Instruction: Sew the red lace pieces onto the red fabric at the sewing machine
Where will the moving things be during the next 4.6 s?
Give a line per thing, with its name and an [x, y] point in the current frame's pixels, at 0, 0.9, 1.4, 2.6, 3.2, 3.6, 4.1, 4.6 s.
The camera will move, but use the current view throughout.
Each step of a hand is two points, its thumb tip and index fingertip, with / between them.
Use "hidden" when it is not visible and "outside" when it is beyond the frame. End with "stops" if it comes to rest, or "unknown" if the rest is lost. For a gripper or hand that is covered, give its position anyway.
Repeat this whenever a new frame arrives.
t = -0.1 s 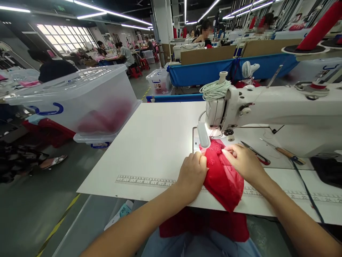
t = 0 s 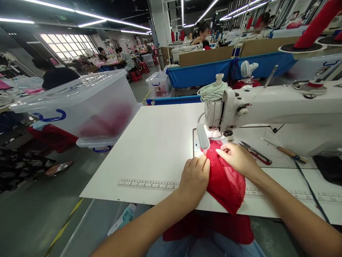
red fabric with lace: [224, 178] [226, 182] [220, 179] [219, 174] [220, 176] [221, 175] [222, 175] [224, 173]
left hand: [203, 167]/[207, 164] [218, 170]/[211, 170] [200, 171]/[206, 171] [201, 155]/[211, 151] [200, 154]/[210, 152] [217, 173]/[211, 151] [216, 172]/[212, 150] [217, 169]/[209, 156]
right hand: [219, 150]/[221, 155] [219, 161]/[216, 163] [218, 163]/[210, 164] [225, 160]/[214, 156] [226, 158]/[214, 153] [223, 159]/[213, 153] [223, 157]/[214, 153] [224, 157]/[215, 157]

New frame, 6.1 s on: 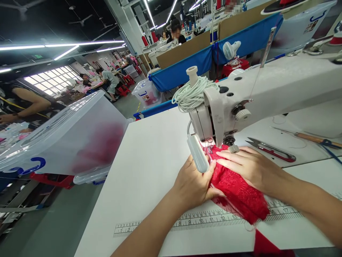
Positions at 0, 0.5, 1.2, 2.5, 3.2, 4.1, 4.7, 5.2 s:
red fabric with lace: [235, 187] [234, 186] [233, 184] [230, 180] [230, 179] [229, 175] [227, 172] [229, 177]
left hand: [231, 201]/[216, 162] [236, 205]/[217, 166] [235, 202]/[216, 164] [227, 194]/[217, 168] [233, 208]/[218, 167] [224, 192]/[215, 161] [221, 186]/[213, 160] [222, 191]/[213, 187]
right hand: [236, 165]/[219, 163] [234, 169]/[224, 172] [231, 167]/[222, 167] unknown

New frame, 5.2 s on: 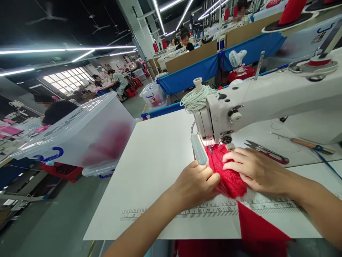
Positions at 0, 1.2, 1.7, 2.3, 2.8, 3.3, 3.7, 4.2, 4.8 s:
red fabric with lace: [226, 173] [220, 153] [221, 153] [222, 156] [225, 166] stops
left hand: [219, 185]/[211, 181] [212, 152]/[202, 158] unknown
right hand: [244, 172]/[226, 172] [238, 151]/[228, 149] [233, 149]/[229, 149] [229, 152]/[234, 161] [230, 164]/[229, 170] [228, 163]/[229, 171] [231, 162]/[231, 169] [230, 162]/[229, 167] [234, 159]/[228, 165]

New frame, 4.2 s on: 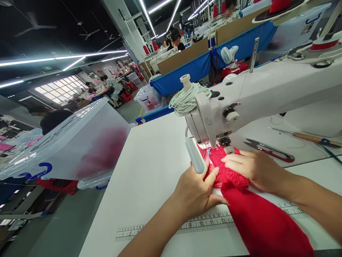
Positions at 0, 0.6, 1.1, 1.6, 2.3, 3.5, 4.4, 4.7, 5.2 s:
red fabric with lace: [227, 173] [226, 173] [225, 173] [224, 172] [224, 170] [219, 159] [222, 167] stops
left hand: [231, 208]/[216, 171] [230, 205]/[215, 168] [228, 202]/[214, 164] [231, 206]/[215, 170] [228, 198]/[213, 165] [215, 167]/[216, 171] [237, 209]/[219, 176] [237, 210]/[218, 177] [239, 208]/[218, 176]
right hand: [231, 165]/[230, 171] [235, 162]/[229, 168] [237, 163]/[220, 162] [233, 166]/[229, 170] [239, 161]/[229, 167] unknown

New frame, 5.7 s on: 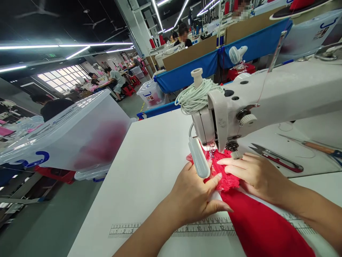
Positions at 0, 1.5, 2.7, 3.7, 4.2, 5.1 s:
left hand: [238, 215]/[219, 179] [236, 213]/[219, 177] [236, 212]/[214, 181] [231, 212]/[220, 175] [235, 212]/[220, 171] [233, 209]/[218, 167]
right hand: [242, 171]/[230, 177] [246, 161]/[236, 166] [243, 163]/[251, 178] [239, 164]/[241, 177] [237, 161]/[245, 175] [241, 161]/[231, 170]

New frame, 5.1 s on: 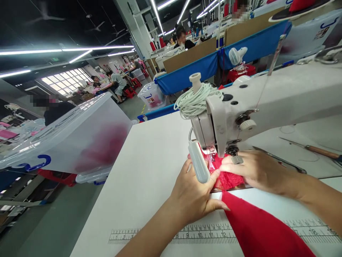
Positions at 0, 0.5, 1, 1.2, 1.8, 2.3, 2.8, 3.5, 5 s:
red fabric with lace: [224, 177] [225, 174] [223, 171] [225, 171] [224, 169] [222, 167] [217, 162] [219, 164] [215, 161]
left hand: [235, 214]/[219, 169] [240, 218]/[218, 173] [234, 212]/[217, 169] [239, 219]/[218, 171] [241, 221]/[220, 174] [213, 178]/[214, 178] [206, 164]/[213, 166] [209, 177]/[215, 182] [246, 214]/[219, 166]
right hand: [242, 164]/[232, 173] [245, 165]/[239, 176] [239, 166]/[236, 174] [237, 168]/[234, 174] [240, 165]/[238, 173] [232, 167]/[227, 165] [225, 168]/[220, 168] [238, 167]/[237, 179] [233, 165]/[222, 166]

